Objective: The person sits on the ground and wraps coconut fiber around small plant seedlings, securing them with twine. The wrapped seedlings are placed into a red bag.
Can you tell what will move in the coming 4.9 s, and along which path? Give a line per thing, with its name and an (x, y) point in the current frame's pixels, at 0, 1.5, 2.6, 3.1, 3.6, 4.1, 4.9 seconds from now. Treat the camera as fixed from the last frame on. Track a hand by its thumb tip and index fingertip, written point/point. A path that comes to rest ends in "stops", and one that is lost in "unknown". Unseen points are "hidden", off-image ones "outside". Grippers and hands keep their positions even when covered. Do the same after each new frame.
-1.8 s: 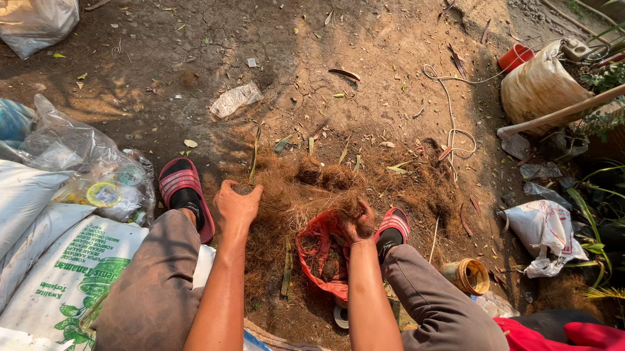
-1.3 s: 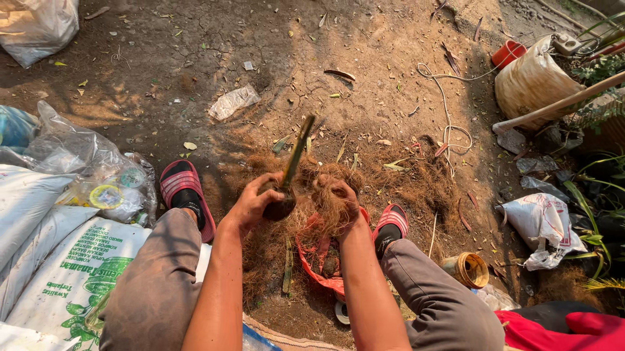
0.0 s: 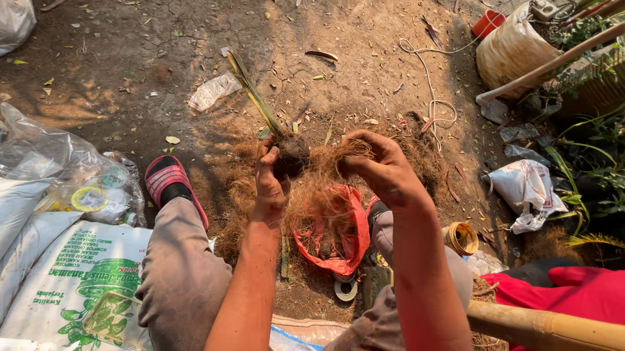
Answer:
seedling with green stalk and root ball: (286, 145) (360, 178) (329, 178) (305, 191) (312, 190) (308, 194) (291, 196)
clump of brown coconut fiber: (327, 180) (330, 214) (322, 188) (310, 201) (314, 200) (308, 204) hidden
clump of brown coconut fiber: hidden hidden hidden (225, 210) (225, 210) (222, 200) (285, 215)
left hand: (267, 153)/(275, 140) (306, 182)/(300, 172) (333, 194)/(330, 175) (317, 199)/(315, 198) (244, 229)/(209, 214) (216, 207)/(207, 211) (273, 218)/(272, 192)
right hand: (351, 162)/(345, 148) (370, 174)/(360, 169) (346, 180)/(334, 177) (306, 203)/(305, 200) (308, 198)/(311, 193) (304, 203)/(305, 196) (291, 203)/(294, 195)

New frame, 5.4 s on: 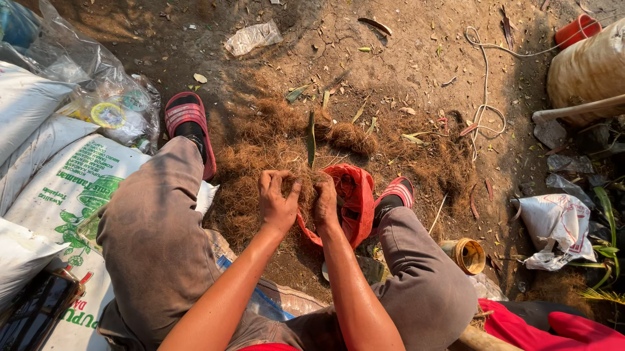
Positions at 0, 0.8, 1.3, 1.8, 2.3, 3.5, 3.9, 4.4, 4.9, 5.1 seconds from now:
seedling with green stalk and root ball: (310, 175) (303, 182) (291, 180) (307, 184) (319, 189) (310, 190) (317, 192) (319, 202) (358, 196) (346, 192)
clump of brown coconut fiber: hidden hidden hidden (259, 171) (253, 163) (270, 169) (293, 179) (295, 190) (325, 182) (318, 181)
left hand: (300, 183)/(289, 176) (296, 184)/(301, 184) (300, 185)/(286, 179) (292, 193)/(298, 192) (249, 172)/(243, 167) (249, 174)/(251, 168) (287, 194)/(285, 181) (286, 204)/(284, 194) (252, 194)/(227, 178) (266, 169)/(252, 166)
right hand: (324, 180)/(313, 176) (310, 186)/(307, 182) (311, 180)/(328, 170) (295, 191)/(306, 184) (311, 196)/(313, 191) (307, 202)/(303, 184) (315, 209)/(312, 189) (326, 209)/(320, 183) (343, 200)/(350, 170) (341, 200)/(351, 167)

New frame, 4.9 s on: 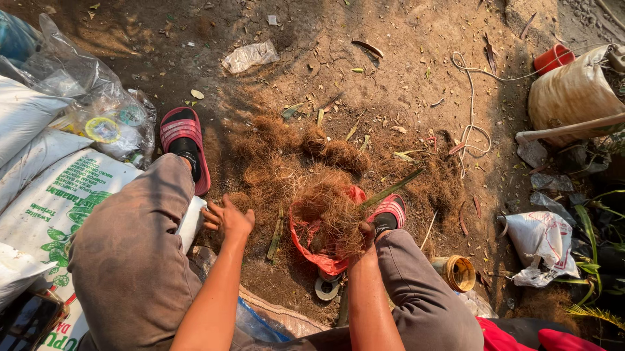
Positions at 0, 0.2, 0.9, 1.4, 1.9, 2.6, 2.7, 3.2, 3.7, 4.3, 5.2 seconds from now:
seedling with green stalk and root ball: (355, 213) (343, 208) (328, 206) (340, 206) (328, 201) (324, 207) (322, 205) (315, 212) (339, 219) (338, 172) (360, 190)
clump of brown coconut fiber: (322, 200) (316, 199) (309, 200) (307, 203) (316, 202) hidden hidden hidden hidden hidden hidden
left hand: (249, 211)/(222, 194) (264, 186)/(250, 183) (289, 185)/(270, 174) (278, 202)/(284, 191) (315, 215)/(307, 177) (310, 200)/(315, 191) (308, 200)/(317, 196) (305, 205)/(298, 200) (326, 208)/(327, 204) (324, 155)/(322, 167) (350, 206)/(328, 194)
right hand: (340, 217)/(347, 187) (338, 218)/(348, 184) (332, 223)/(338, 185) (343, 204)/(340, 196) (332, 205)/(334, 191) (312, 219)/(324, 198) (311, 221)/(321, 199) (317, 219)/(332, 207) (354, 218)/(348, 209) (356, 179)/(364, 168) (376, 196)/(366, 184)

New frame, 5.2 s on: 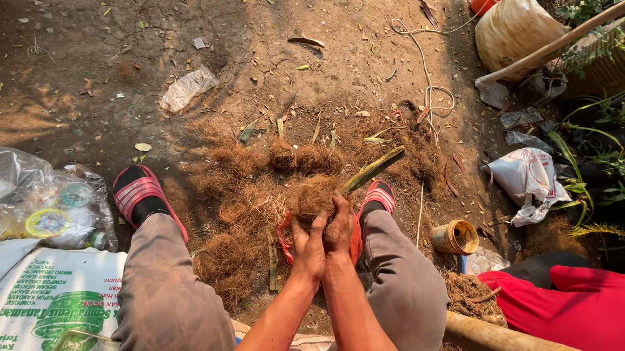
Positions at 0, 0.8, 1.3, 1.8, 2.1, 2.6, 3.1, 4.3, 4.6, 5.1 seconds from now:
seedling with green stalk and root ball: (324, 195) (284, 215) (213, 201) (217, 198) (225, 197) (220, 185) (222, 186) (282, 199) (247, 180) (231, 179)
thin pale piece of twine: (262, 205) (262, 205) (262, 205) (260, 185) (275, 178) (270, 160) (280, 120) (305, 112) (310, 113) (265, 202)
left hand: (319, 215)/(297, 209) (282, 216)/(269, 213) (214, 202)/(195, 201) (218, 200)/(210, 199) (226, 198)/(217, 195) (219, 189)/(213, 184) (222, 188)/(212, 194) (266, 194)/(274, 199) (234, 180)/(245, 176) (208, 178)/(230, 161)
right hand: (342, 195)/(329, 186) (292, 215)/(287, 205) (287, 183)/(285, 178) (269, 189)/(265, 185) (279, 180)/(277, 175) (282, 164)/(278, 157) (298, 129)/(296, 119) (324, 85)/(326, 61) (345, 78)/(352, 64) (295, 180)/(276, 202)

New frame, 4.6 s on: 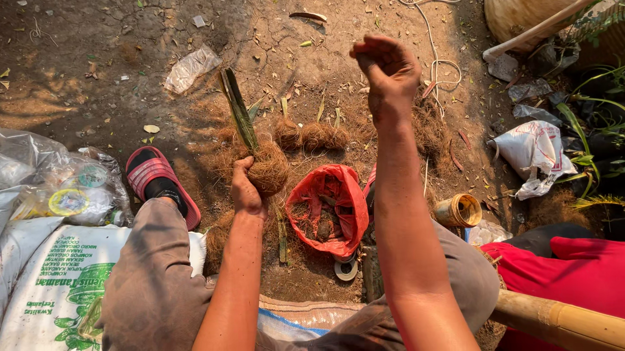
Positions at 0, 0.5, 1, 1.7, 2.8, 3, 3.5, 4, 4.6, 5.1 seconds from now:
seedling with green stalk and root ball: (261, 161) (247, 160) (224, 153) (233, 153) (294, 175) (283, 172) (262, 166) (272, 156) (333, 158) (337, 190)
thin pale piece of twine: (327, 93) (279, 183) (282, 195) (298, 164) (315, 174) (310, 180) (291, 200) (310, 144) (341, 153) (323, 175)
left hand: (249, 161)/(259, 157) (225, 159)/(245, 142) (201, 157)/(214, 144) (221, 155)/(229, 152) (278, 164)/(293, 164) (265, 164)/(290, 161) (239, 162)/(264, 155) (252, 151)/(262, 150) (324, 157)/(316, 149) (321, 179)/(333, 181)
right hand: (361, 56)/(368, 41) (306, 161)/(288, 182) (297, 184)/(299, 188) (318, 164)/(313, 162) (315, 174)/(317, 168) (315, 177)/(318, 174) (301, 200)/(315, 209) (324, 149)/(318, 152) (339, 152)/(333, 156) (338, 193)/(341, 196)

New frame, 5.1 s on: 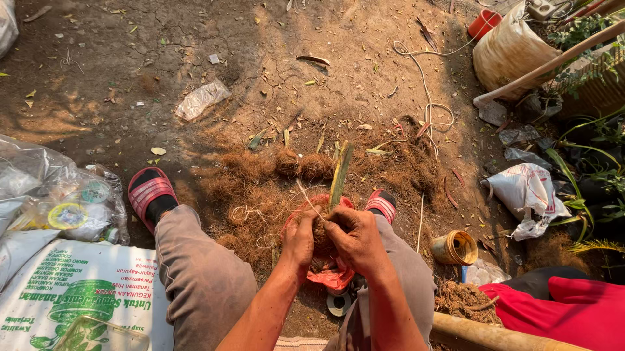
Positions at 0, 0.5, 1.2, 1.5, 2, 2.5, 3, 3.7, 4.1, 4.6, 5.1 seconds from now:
seedling with green stalk and root ball: (327, 220) (318, 221) (318, 247) (323, 271) (313, 274) (262, 213) (284, 206) (294, 210) (297, 212) (306, 218) (301, 212)
thin pale piece of twine: (311, 203) (308, 209) (316, 228) (328, 243) (348, 240) (318, 247) (290, 230) (310, 232) (306, 232) (320, 228) (314, 211)
left hand: (312, 208)/(325, 211) (314, 211)/(319, 208) (309, 236)/(312, 221) (321, 262)/(319, 239) (316, 267)/(316, 244) (251, 209)/(254, 207) (258, 210)/(266, 212) (278, 214)/(280, 208) (279, 219)/(271, 203) (294, 224)/(306, 231) (302, 216)/(311, 229)
right hand: (327, 223)/(330, 226) (320, 231)/(322, 232) (314, 255)/(306, 240) (322, 246)/(314, 239) (376, 219)/(376, 225) (394, 299)/(397, 308) (301, 257)/(303, 265) (316, 242)/(312, 245) (297, 254)/(295, 258) (316, 249)/(324, 259) (303, 262)/(298, 261)

